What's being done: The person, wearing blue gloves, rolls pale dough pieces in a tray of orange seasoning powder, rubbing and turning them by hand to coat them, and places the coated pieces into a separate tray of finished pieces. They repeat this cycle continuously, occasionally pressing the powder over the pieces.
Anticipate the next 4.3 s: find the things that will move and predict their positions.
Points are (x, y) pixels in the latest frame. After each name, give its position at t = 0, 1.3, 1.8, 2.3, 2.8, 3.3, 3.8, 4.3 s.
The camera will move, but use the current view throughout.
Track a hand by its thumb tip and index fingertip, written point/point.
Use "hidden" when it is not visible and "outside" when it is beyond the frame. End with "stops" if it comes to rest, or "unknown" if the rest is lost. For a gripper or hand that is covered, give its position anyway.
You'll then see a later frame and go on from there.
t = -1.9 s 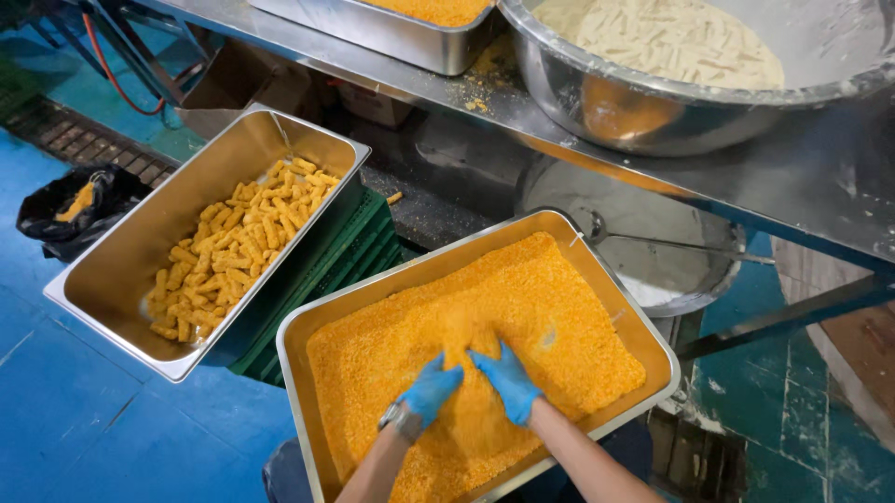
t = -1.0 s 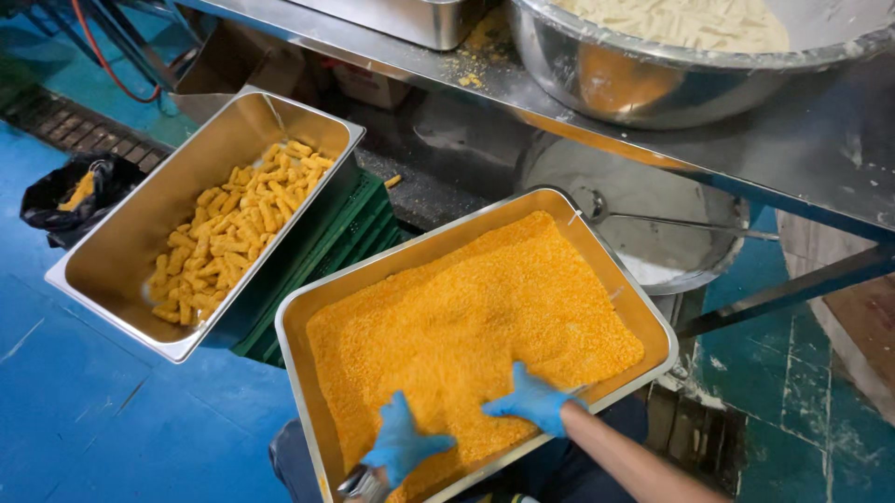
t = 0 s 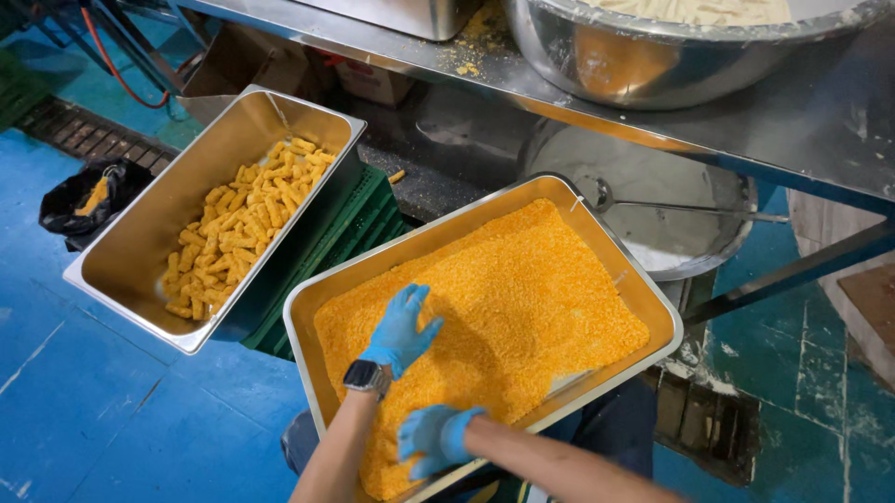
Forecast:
left hand: (439, 320)/(423, 288) (432, 381)/(424, 361) (441, 391)/(423, 357) (509, 406)/(502, 362) (530, 363)/(531, 354) (517, 379)/(522, 366) (444, 353)/(452, 338) (423, 361)/(399, 322)
right hand: (415, 479)/(403, 456) (453, 359)/(443, 331) (526, 389)/(522, 364) (536, 340)/(537, 333) (481, 285)/(490, 296) (478, 298)/(480, 256) (545, 281)/(553, 253) (487, 315)/(488, 284)

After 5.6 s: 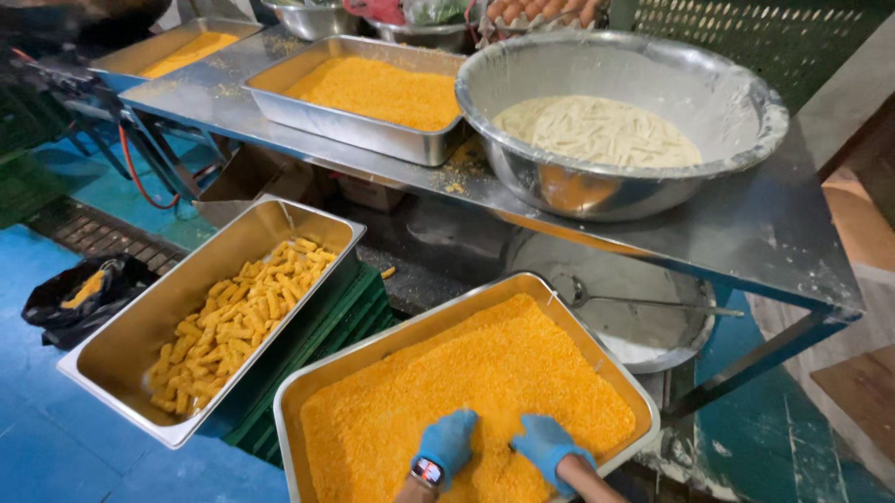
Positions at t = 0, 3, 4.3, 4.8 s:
right hand: (506, 434)/(516, 425) (464, 387)/(481, 383) (457, 411)/(466, 391) (518, 341)/(518, 316)

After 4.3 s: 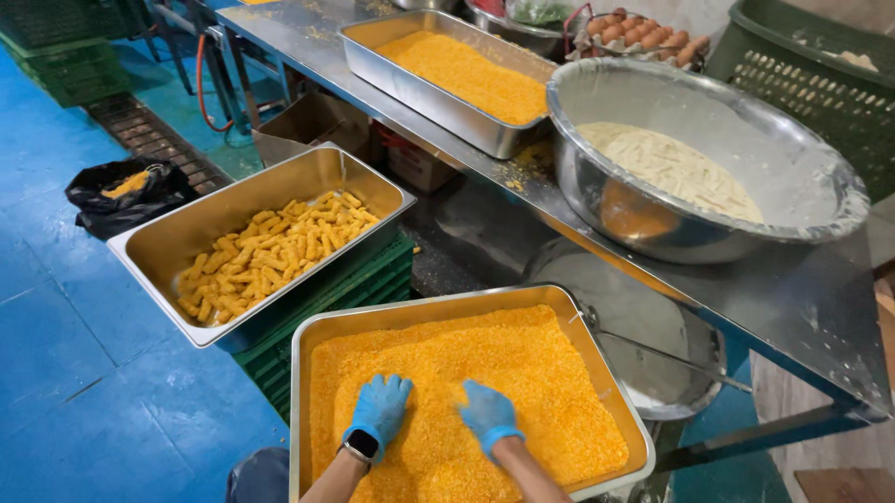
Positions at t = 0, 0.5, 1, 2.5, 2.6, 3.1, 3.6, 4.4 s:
left hand: (408, 401)/(409, 382) (403, 394)/(404, 391) (421, 419)/(416, 374) (427, 420)/(424, 377) (429, 419)/(425, 375) (407, 407)/(424, 371) (399, 398)/(365, 358) (407, 384)/(381, 347)
right hand: (449, 399)/(462, 383) (525, 349)/(532, 327) (433, 387)/(447, 370) (518, 400)/(532, 367) (494, 421)/(502, 389) (424, 434)/(430, 393) (500, 370)/(517, 340) (475, 345)/(491, 315)

